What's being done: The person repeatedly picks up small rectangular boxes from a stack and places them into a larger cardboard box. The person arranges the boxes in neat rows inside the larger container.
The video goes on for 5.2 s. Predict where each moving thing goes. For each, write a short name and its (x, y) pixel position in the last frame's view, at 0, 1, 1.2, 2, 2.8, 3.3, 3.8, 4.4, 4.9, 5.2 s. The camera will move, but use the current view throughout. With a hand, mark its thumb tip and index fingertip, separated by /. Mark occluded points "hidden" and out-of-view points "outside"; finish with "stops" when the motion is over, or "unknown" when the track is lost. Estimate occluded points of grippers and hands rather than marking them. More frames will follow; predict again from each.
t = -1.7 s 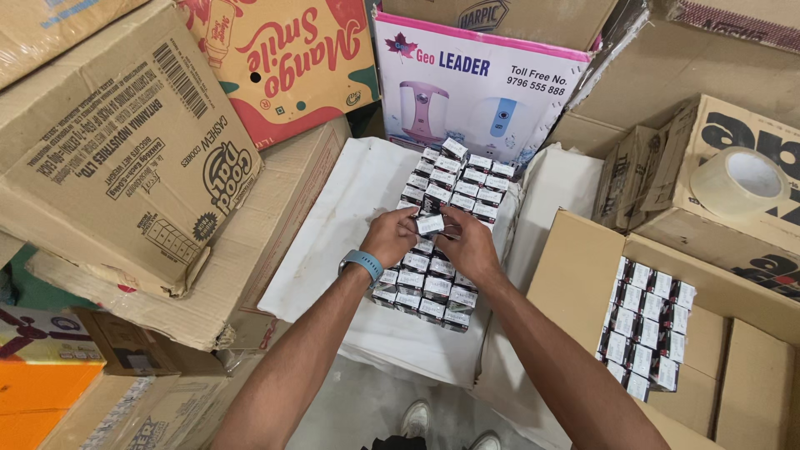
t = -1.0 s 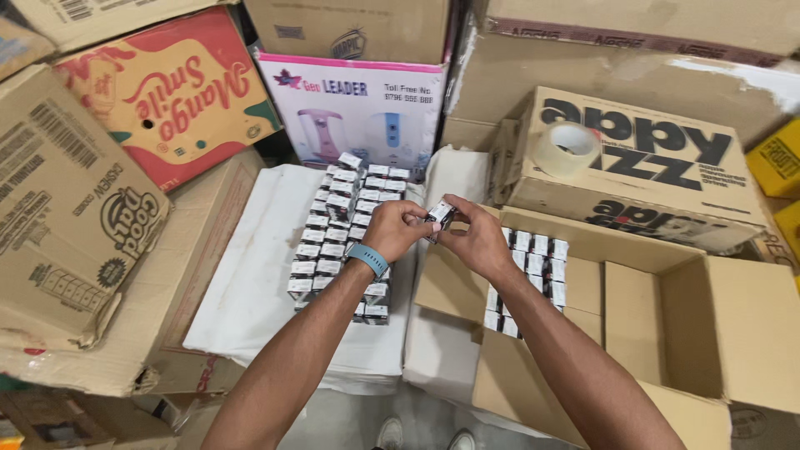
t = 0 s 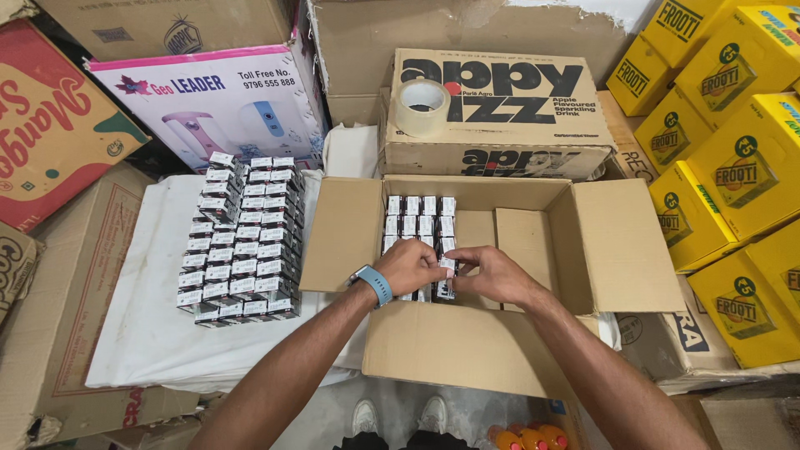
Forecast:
small black and white box: (211, 206) (211, 206) (211, 206) (211, 206) (211, 206) (210, 214) (235, 206) (369, 192) (472, 208) (481, 211)
left hand: (446, 271)/(437, 277) (435, 294)/(434, 300) (435, 294)/(433, 300) (390, 244)/(398, 219) (194, 221)/(203, 193) (182, 229)/(188, 209) (201, 209)/(205, 195) (346, 196)/(349, 180) (455, 201)/(466, 190) (460, 205)/(478, 190)
right hand: (452, 283)/(445, 257) (452, 299)/(446, 270) (455, 300)/(447, 266) (430, 240)/(422, 208) (235, 212)/(230, 184) (202, 222)/(204, 199) (230, 211)/(228, 188) (365, 201)/(370, 176) (474, 224)/(482, 176) (479, 222)/(487, 190)

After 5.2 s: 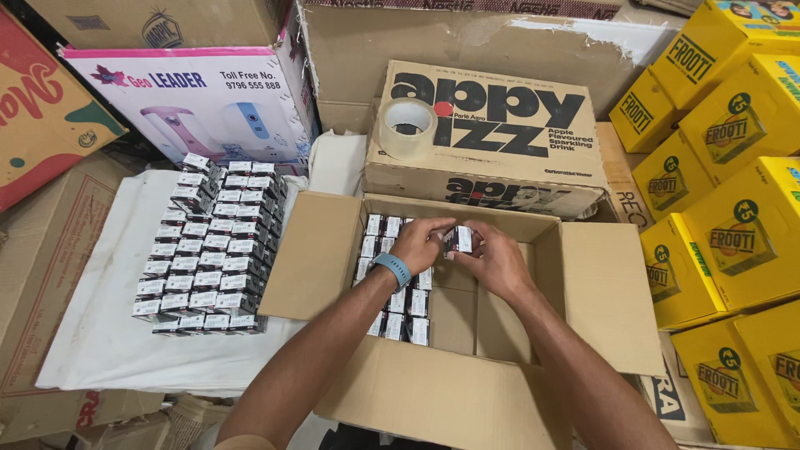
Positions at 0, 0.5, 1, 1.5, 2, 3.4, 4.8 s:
small black and white box: (460, 240) (444, 235) stops
small black and white box: (184, 195) (184, 195) (184, 195) (184, 195) (184, 195) (181, 200) (411, 208)
left hand: (437, 234)/(457, 220) (423, 246)/(434, 224) (420, 248)/(430, 228) (421, 245)/(425, 215) (347, 235)/(353, 202) (152, 217)/(155, 195) (397, 224)/(405, 187)
right hand: (452, 257)/(465, 222) (442, 250)/(448, 226) (453, 250)/(453, 226) (453, 238)/(453, 212) (384, 226)/(383, 193) (175, 208)/(182, 188) (402, 229)/(418, 189)

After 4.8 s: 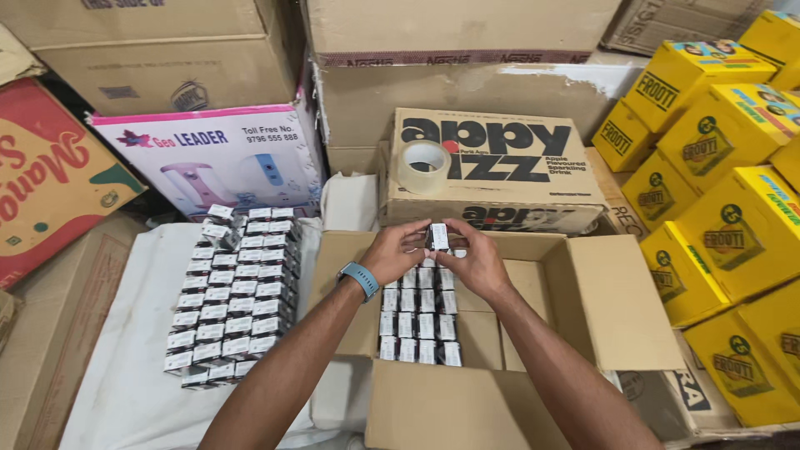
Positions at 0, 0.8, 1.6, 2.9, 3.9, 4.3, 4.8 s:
small black and white box: (438, 238) (485, 264) (477, 261) stops
small black and white box: (214, 231) (214, 231) (214, 231) (213, 241) (229, 235) (290, 223) (424, 233)
left hand: (429, 253)/(431, 219) (489, 287)/(491, 262) (475, 287)/(475, 262) (198, 253)/(196, 222) (197, 238)/(198, 222) (259, 232)/(259, 207) (408, 244)/(410, 219)
right hand: (434, 258)/(443, 219) (488, 281)/(493, 252) (485, 273)/(488, 252) (224, 255)/(219, 225) (212, 244)/(215, 221) (275, 231)/(276, 202) (423, 245)/(427, 215)

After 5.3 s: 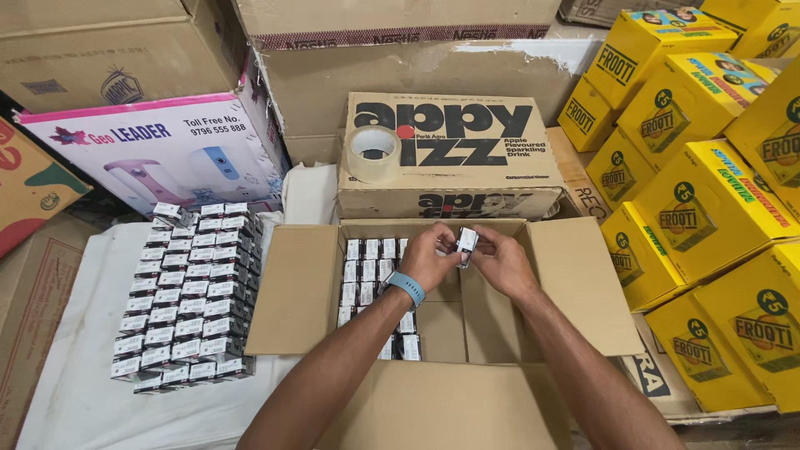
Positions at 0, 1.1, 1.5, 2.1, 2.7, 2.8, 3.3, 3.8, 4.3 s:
small black and white box: (466, 241) (455, 252) stops
small black and white box: (168, 211) (168, 211) (168, 211) (168, 211) (168, 211) (168, 211) (164, 214) (173, 216) (216, 218)
left hand: (462, 259)/(453, 244) (451, 271)/(452, 256) (442, 269)/(448, 256) (345, 264)/(348, 237) (164, 268)/(165, 240) (148, 263)/(149, 236) (128, 231)/(120, 208) (144, 231)/(144, 210) (193, 221)/(190, 204)
right hand: (473, 257)/(473, 227) (466, 268)/(462, 241) (467, 265)/(465, 238) (370, 263)/(366, 223) (220, 244)/(212, 214) (201, 242)/(195, 212) (155, 233)/(159, 202) (157, 223)/(157, 200) (209, 216)/(202, 193)

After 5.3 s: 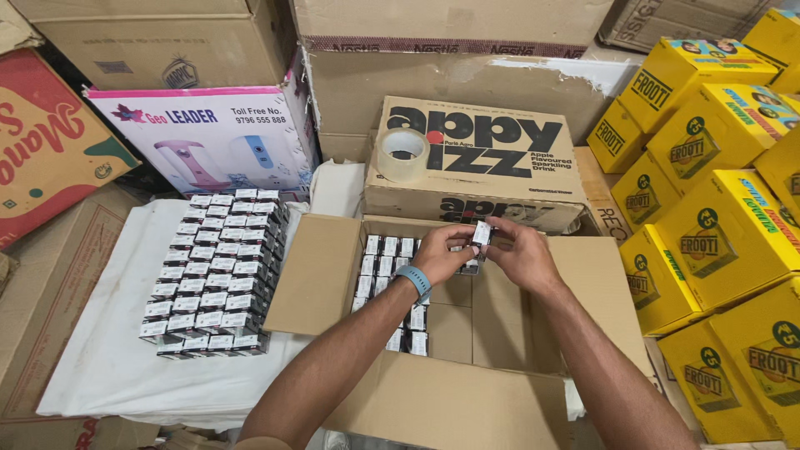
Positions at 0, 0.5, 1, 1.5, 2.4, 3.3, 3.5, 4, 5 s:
small black and white box: (481, 235) (493, 255) (489, 257) stops
left hand: (479, 251)/(476, 230) (497, 276)/(489, 256) (498, 280)/(493, 267) (495, 282)/(490, 265) (432, 252)/(441, 228) (230, 229)/(240, 202) (212, 225)/(221, 202) (237, 200)/(243, 182) (243, 184)/(251, 165)
right hand: (484, 253)/(487, 219) (499, 268)/(494, 247) (495, 274)/(499, 248) (494, 269)/(495, 253) (479, 252)/(482, 229) (285, 219)/(287, 198) (262, 211)/(267, 192) (264, 199)/(261, 181) (268, 182)/(260, 167)

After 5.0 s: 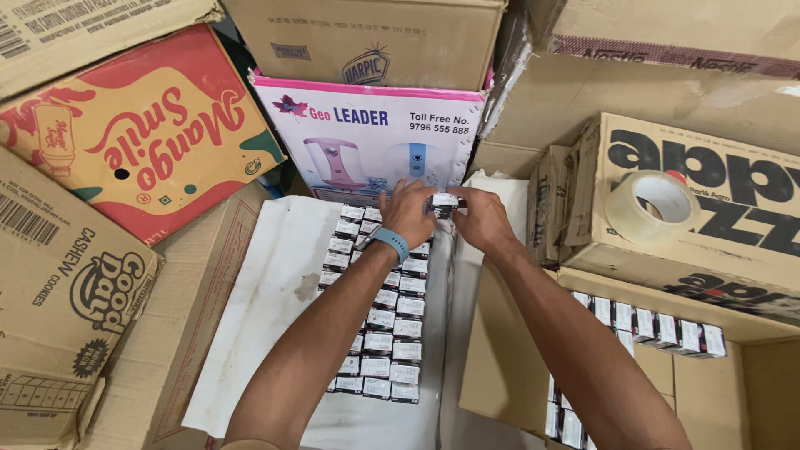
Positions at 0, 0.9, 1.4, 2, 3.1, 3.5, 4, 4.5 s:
small black and white box: (444, 202) (736, 312) outside (769, 369) (759, 355) (784, 364) outside outside
left hand: (431, 213)/(437, 188) (735, 329)/(745, 295) outside (790, 406)/(772, 381) (776, 399)/(729, 365) (767, 396)/(763, 361) (684, 351)/(688, 309) (488, 303)/(492, 265)
right hand: (458, 212)/(446, 190) (775, 347)/(777, 301) outside (797, 405)/(780, 359) (761, 390)/(776, 367) (792, 393)/(793, 366) (787, 368)/(773, 324) (570, 325)/(563, 279)

